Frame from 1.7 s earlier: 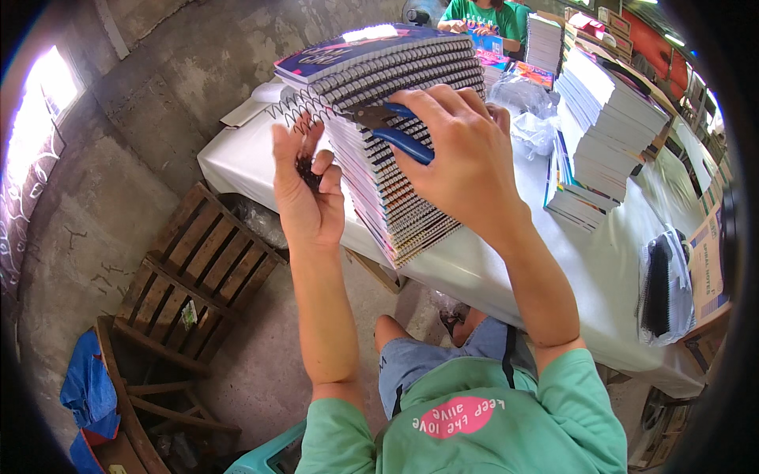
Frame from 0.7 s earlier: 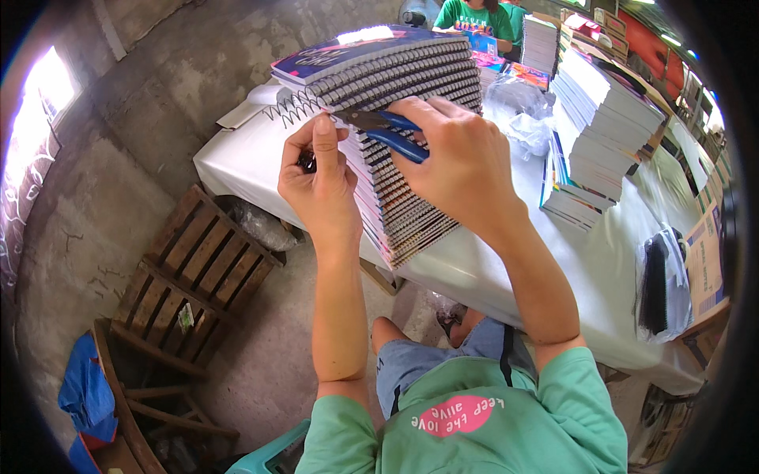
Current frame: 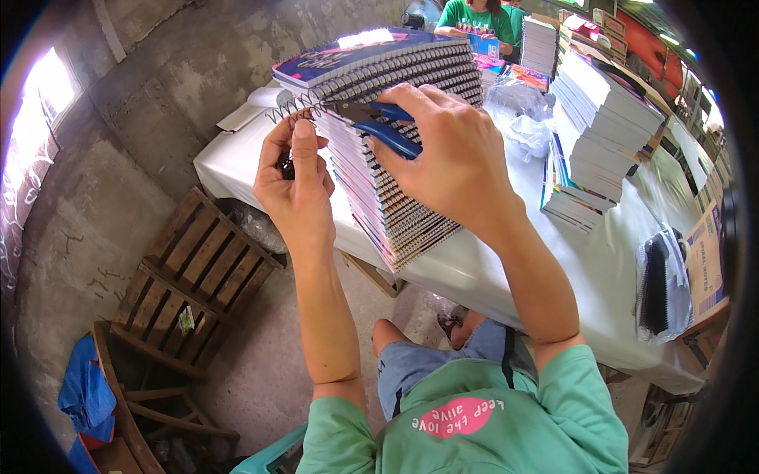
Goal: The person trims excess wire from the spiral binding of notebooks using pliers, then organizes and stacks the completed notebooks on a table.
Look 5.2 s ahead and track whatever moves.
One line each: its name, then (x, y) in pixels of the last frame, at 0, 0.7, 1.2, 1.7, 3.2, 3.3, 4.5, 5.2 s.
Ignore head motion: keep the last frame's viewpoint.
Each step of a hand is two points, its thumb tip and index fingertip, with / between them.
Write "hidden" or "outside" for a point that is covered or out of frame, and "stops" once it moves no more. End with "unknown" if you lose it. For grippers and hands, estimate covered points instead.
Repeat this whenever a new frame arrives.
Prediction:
blue-handled cutting pliers: (375, 120) (376, 107) (366, 109) (378, 111) (457, 294) (448, 289) (376, 134) (382, 142)
bunch of black spiral wire offcuts: (287, 166) (295, 181) (266, 139) hidden hidden hidden hidden hidden
left hand: (301, 121)/(307, 114) (262, 143)/(278, 128) (283, 113)/(288, 96) (208, 162)/(214, 135) (253, 219)/(244, 188) (259, 212)/(251, 179) (320, 92)/(334, 73) (320, 91)/(336, 73)
right hand: (390, 137)/(392, 102) (386, 130)/(389, 81) (380, 128)/(383, 84) (390, 132)/(393, 88) (463, 307)/(457, 285) (453, 303)/(447, 280) (379, 155)/(369, 108) (386, 160)/(383, 114)

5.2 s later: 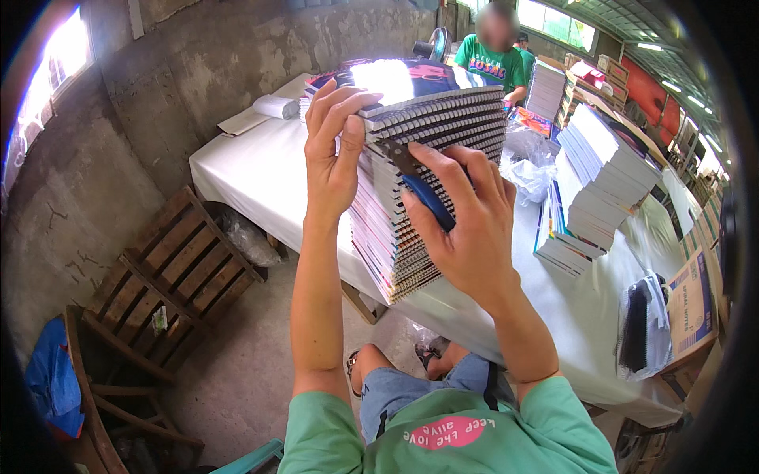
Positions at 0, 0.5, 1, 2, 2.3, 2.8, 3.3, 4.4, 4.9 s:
blue-handled cutting pliers: (415, 181) (417, 203) (417, 188) (429, 199) (431, 214) (425, 212) (427, 218) (422, 225) (424, 230)
left hand: (359, 117)/(375, 100) (358, 121)/(374, 102) (358, 116)/(373, 99) (357, 116)/(374, 98) (356, 119)/(373, 101) (353, 115)/(372, 97) (353, 116)/(370, 97) (337, 116)/(354, 88) (334, 116)/(351, 88)
right hand: (414, 200)/(421, 153) (422, 195)/(408, 191) (421, 207)/(426, 166) (429, 220)/(436, 186) (447, 211)/(429, 200) (424, 231)/(432, 197) (425, 238)/(435, 201) (416, 243)/(422, 213) (420, 246)/(429, 215)

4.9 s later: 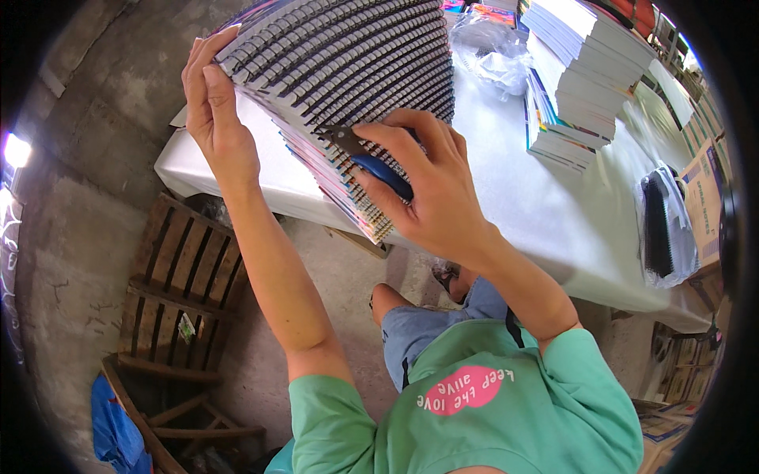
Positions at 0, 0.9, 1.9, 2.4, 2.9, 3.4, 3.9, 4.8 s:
blue-handled cutting pliers: (368, 156) (362, 165) (378, 176) (377, 196) (377, 179) (379, 185) (374, 185) (393, 195)
right hand: (370, 177)/(367, 137) (362, 184)/(362, 154) (372, 195)/(369, 168) (375, 193)/(369, 175) (377, 196)/(375, 165) (376, 201)/(371, 179) (372, 211)/(369, 180) (390, 210)/(389, 181)

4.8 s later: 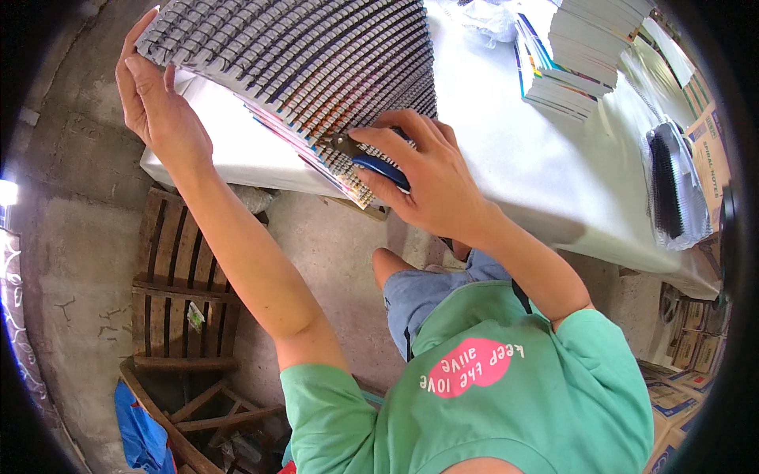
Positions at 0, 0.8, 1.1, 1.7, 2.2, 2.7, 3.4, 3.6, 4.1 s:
blue-handled cutting pliers: (368, 155) (357, 156) (363, 185) (361, 174) (368, 174) (379, 179) (375, 185) (366, 182) (373, 185)
left hand: (131, 66)/(145, 23) (124, 67)/(144, 22) (124, 69)/(149, 26) (123, 70)/(144, 23) (120, 71)/(140, 25) (121, 73)/(140, 28) (122, 66)/(138, 32) (122, 64)/(139, 29) (119, 67)/(130, 32)
right hand: (367, 173)/(362, 140) (363, 179)/(356, 151) (358, 171)/(349, 169) (361, 191)/(353, 161) (372, 193)/(362, 161) (375, 197)/(372, 164) (371, 200)/(365, 169) (369, 200)/(359, 174) (369, 193)/(356, 176)

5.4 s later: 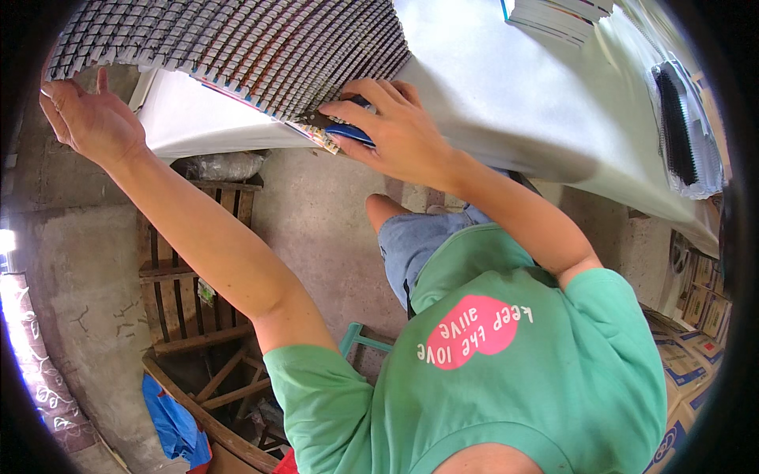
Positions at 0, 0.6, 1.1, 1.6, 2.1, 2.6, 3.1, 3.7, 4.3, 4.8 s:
blue-handled cutting pliers: (339, 127) (344, 129) (347, 122) (342, 131) (353, 135) (351, 126) (354, 123) (376, 118) (357, 127) (350, 119)
right hand: (341, 142)/(331, 116) (348, 147)/(336, 121) (343, 140)/(326, 120) (343, 147)/(337, 123) (351, 152)/(344, 121) (361, 145)/(341, 127) (359, 140)/(338, 128) (381, 137)/(366, 114) (362, 146)/(338, 130) (359, 134)/(337, 124)

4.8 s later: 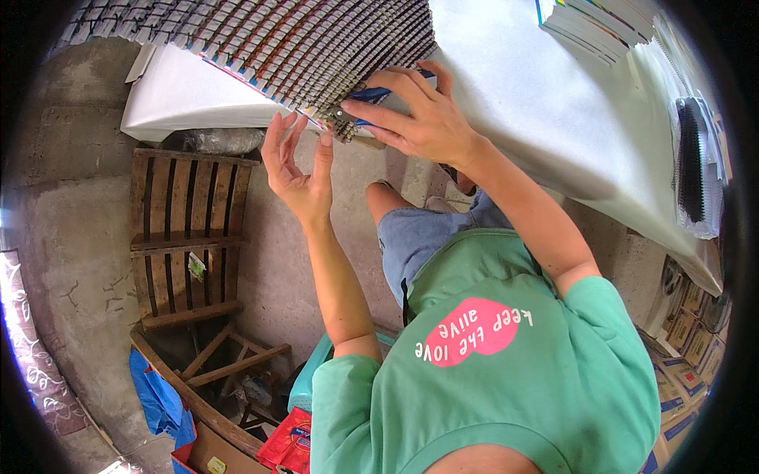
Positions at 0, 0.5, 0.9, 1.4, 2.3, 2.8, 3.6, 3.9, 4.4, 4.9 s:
blue-handled cutting pliers: (364, 109) (363, 129) (370, 127) (369, 144) (373, 134) (375, 140) (376, 145) (373, 138) (370, 146) (382, 139)
left hand: (327, 135)/(279, 115) (333, 130)/(285, 111) (334, 130)/(287, 111) (334, 134)/(286, 115) (339, 135)/(289, 110) (339, 137)/(287, 111) (345, 141)/(295, 112) (348, 142)/(296, 114) (349, 143)/(297, 118) (354, 147)/(294, 120)
right hand: (372, 126)/(350, 114) (363, 147)/(351, 120) (373, 144)/(362, 115) (364, 142)/(352, 131) (376, 144)/(359, 123) (376, 156)/(368, 129) (376, 161)/(372, 135) (376, 155)/(366, 132) (371, 159)/(361, 134) (386, 158)/(374, 132)

